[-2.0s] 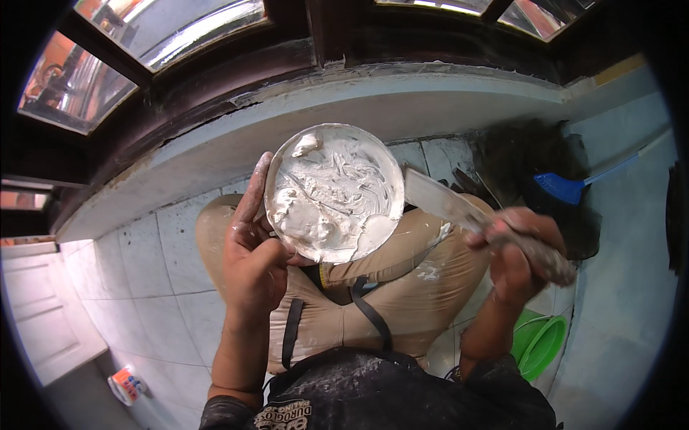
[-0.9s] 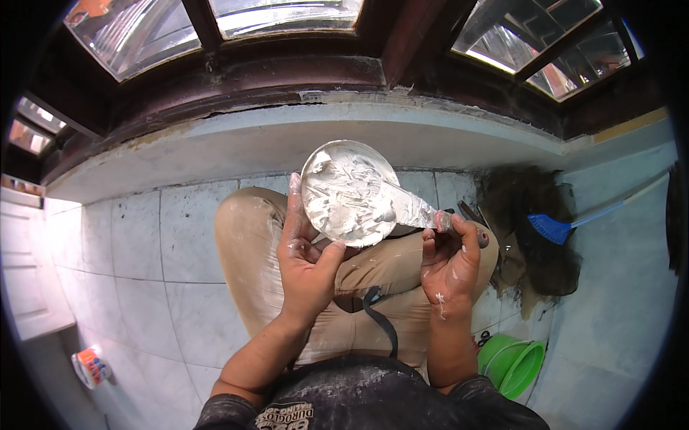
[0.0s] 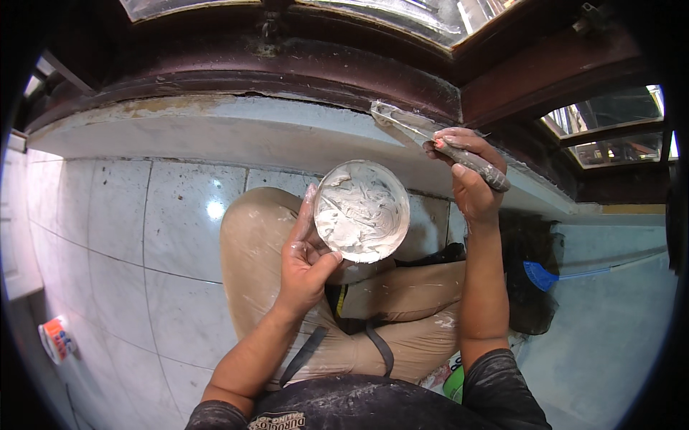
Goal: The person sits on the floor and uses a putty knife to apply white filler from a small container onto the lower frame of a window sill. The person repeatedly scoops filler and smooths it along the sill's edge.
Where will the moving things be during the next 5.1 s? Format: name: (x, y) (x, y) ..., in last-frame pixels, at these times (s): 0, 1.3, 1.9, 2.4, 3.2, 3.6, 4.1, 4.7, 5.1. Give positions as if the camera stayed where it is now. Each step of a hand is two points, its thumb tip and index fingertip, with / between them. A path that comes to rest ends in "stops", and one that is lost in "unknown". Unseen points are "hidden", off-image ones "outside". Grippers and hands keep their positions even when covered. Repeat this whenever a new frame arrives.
putty knife: (439, 144) (464, 156) (458, 151) (459, 150) (469, 155) (465, 151) stops
right hand: (458, 173)/(446, 140) (482, 188)/(475, 155) (479, 182)/(470, 148) (485, 190)/(472, 153) (489, 188)/(476, 151) (488, 182)/(475, 147) (492, 192)/(477, 155) (486, 187)/(475, 153) (482, 184)/(471, 150)

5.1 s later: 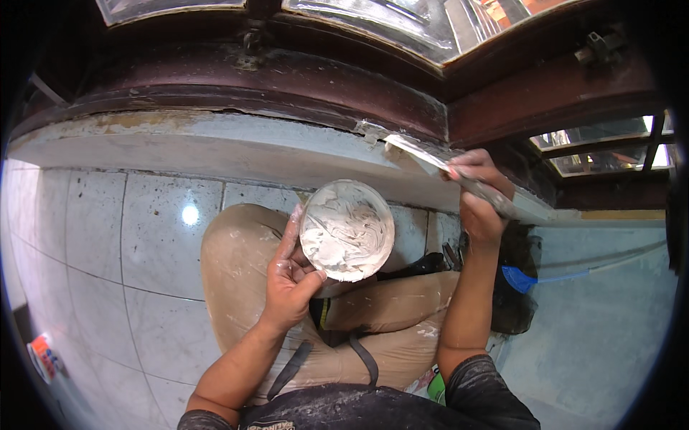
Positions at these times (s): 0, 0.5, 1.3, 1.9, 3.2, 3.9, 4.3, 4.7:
round shallow container of white filler: (347, 230) (385, 236) (387, 200) (375, 203) (397, 251) (386, 242) (383, 241) (379, 241)
putty knife: (450, 171) (445, 168) (477, 180) (472, 178) (442, 171) (445, 163) (417, 128) (418, 126)
left hand: (323, 271)/(297, 207) (346, 288)/(324, 197) (356, 245)/(335, 159) (344, 257)/(324, 184) (354, 296)/(375, 236) (351, 281)/(369, 213) (354, 277)/(366, 208) (356, 275)/(365, 205)
right hand: (466, 204)/(456, 171) (466, 199)/(456, 166) (497, 220)/(487, 175) (481, 204)/(485, 180) (459, 198)/(460, 169) (469, 190)/(458, 159) (439, 146)/(427, 106) (451, 138)/(427, 111)

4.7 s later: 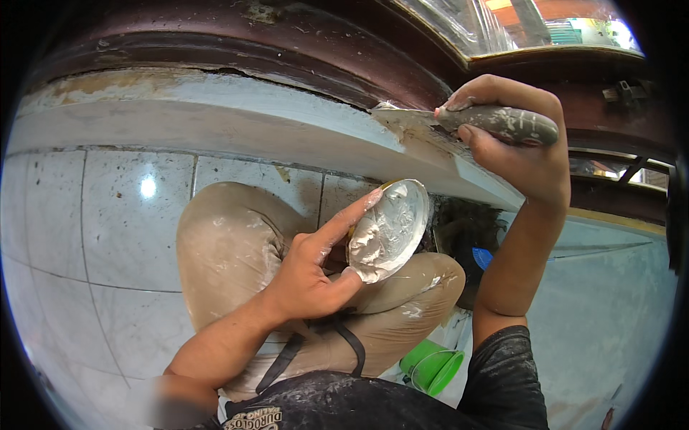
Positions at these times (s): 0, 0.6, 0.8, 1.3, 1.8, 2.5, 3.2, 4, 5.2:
round shallow container of white filler: (389, 231) (388, 229) (386, 227) (386, 228) (384, 226) (383, 227) (313, 208) (267, 205) (141, 221)
putty knife: (447, 117) (460, 133) (468, 137) (463, 137) (445, 137) (468, 148) (443, 201) (388, 174) (337, 139)
left hand: (362, 265)/(376, 192) (358, 263)/(373, 193) (357, 262)/(370, 191) (360, 261)/(369, 192) (359, 259)/(368, 189) (356, 261)/(365, 190) (270, 267)/(242, 172) (236, 279)/(198, 178) (131, 298)/(92, 219)
right hand: (477, 136)/(461, 106) (482, 151)/(469, 127) (491, 157)/(479, 132) (491, 161)/(479, 132) (470, 167)/(457, 133) (488, 174)/(486, 143) (455, 229)/(451, 205) (349, 203)/(388, 172) (264, 157)/(336, 144)

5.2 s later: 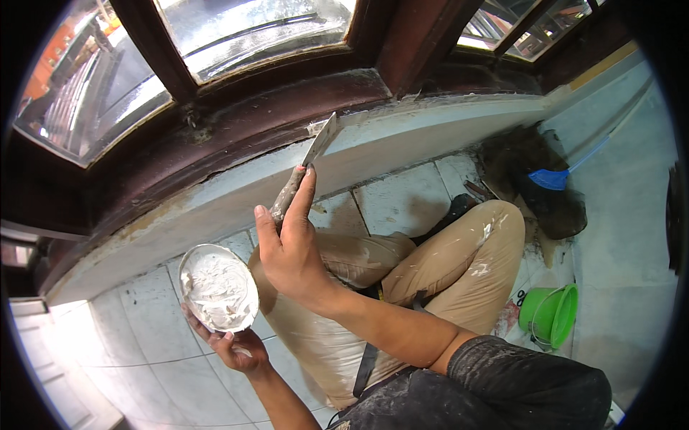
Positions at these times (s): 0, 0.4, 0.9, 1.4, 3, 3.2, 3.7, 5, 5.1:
round shallow container of white filler: (219, 288) (213, 290) (217, 285) (219, 283) (255, 275) (256, 275) (254, 272) (314, 211) (331, 214)
putty knife: (301, 170) (308, 186) (308, 175) (400, 148) (333, 186) (326, 179) (339, 188) (486, 209) (452, 224)
left hand: (225, 338)/(185, 300) (221, 339)/(181, 303) (225, 334)/(185, 298) (224, 332)/(188, 297) (257, 326)/(213, 283) (257, 327)/(215, 283) (256, 324)/(214, 280) (305, 278)/(250, 218) (311, 279)/(258, 215)
right hand: (258, 211)/(309, 172) (278, 232)/(316, 187) (274, 219)/(316, 175) (420, 190)/(405, 145) (317, 237)/(333, 192) (307, 225)/(327, 187) (335, 242)/(339, 191) (501, 238)/(479, 214) (484, 238)/(455, 228)

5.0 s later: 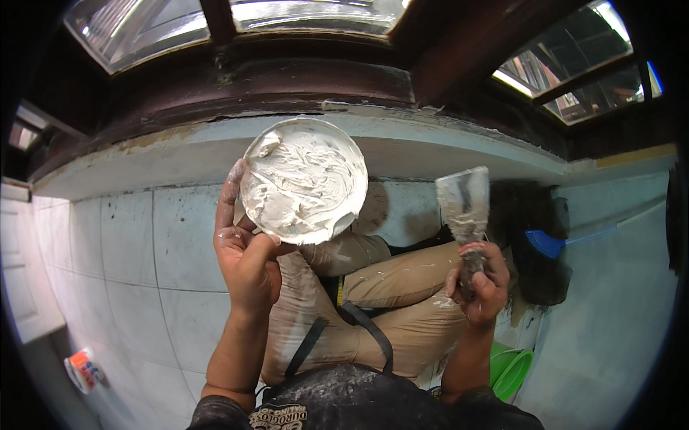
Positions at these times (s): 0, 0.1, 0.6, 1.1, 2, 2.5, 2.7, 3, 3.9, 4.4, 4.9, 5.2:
round shallow container of white filler: (304, 181) (319, 189) (267, 184) (275, 202) stops
putty knife: (469, 241) (430, 242) (447, 220) (412, 166) (390, 170) (400, 169) (396, 166) (400, 172) (399, 163) (448, 168) (441, 111) (399, 86)
left hand: (272, 239)/(244, 166) (278, 242)/(252, 167) (233, 240)/(210, 169) (252, 246)/(227, 194) (250, 245)/(224, 194) (250, 247)/(224, 196) (249, 248)/(223, 195) (249, 248)/(222, 195) (250, 249)/(225, 196) stops
right hand: (473, 274)/(461, 244) (457, 268)/(433, 247) (458, 252)/(450, 231) (436, 208)/(424, 170) (390, 215)/(391, 176) (406, 215)/(404, 172) (403, 210)/(400, 169) (408, 221)/(406, 175) (404, 211)/(402, 166) (456, 181)/(466, 170) (441, 93)/(452, 105) (385, 75)/(405, 93)

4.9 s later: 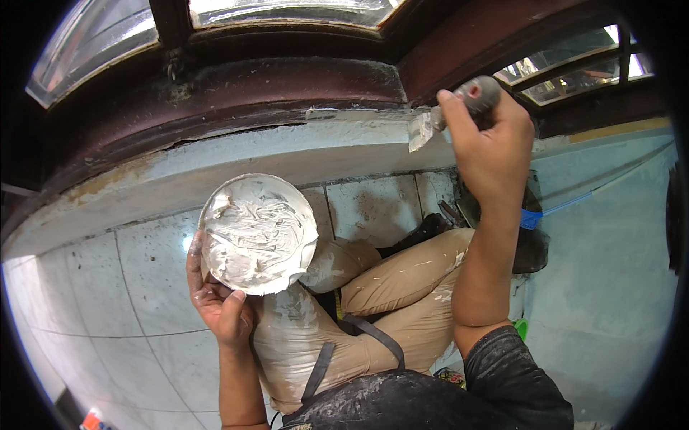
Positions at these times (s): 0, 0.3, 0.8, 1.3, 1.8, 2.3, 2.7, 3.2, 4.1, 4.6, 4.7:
round shallow container of white filler: (258, 233) (259, 234) (258, 238) (256, 241) (255, 246) (296, 252) (299, 230) (246, 228) (160, 267) (208, 261) (218, 257)
putty knife: (445, 113) (403, 88) (263, 97) (456, 114) (479, 233) (472, 243) (443, 227) (382, 241) (274, 272) (270, 238) (275, 230)
left hand: (240, 290)/(195, 236) (240, 293)/(197, 237) (237, 295)/(197, 238) (238, 298)/(196, 234) (238, 313)/(209, 246) (296, 341)/(257, 265) (315, 303)/(217, 239) (282, 288)/(175, 260) (211, 315)/(126, 309) (231, 322)/(153, 275) (232, 317)/(162, 257)
right hand: (445, 94)/(455, 106) (388, 75)/(409, 95) (261, 107)/(282, 110) (453, 85)/(452, 115) (508, 243)/(492, 238) (495, 263)/(486, 237) (469, 238)/(460, 218) (421, 249)/(404, 232) (312, 304)/(299, 274) (301, 284)/(295, 244) (308, 273)/(304, 229)

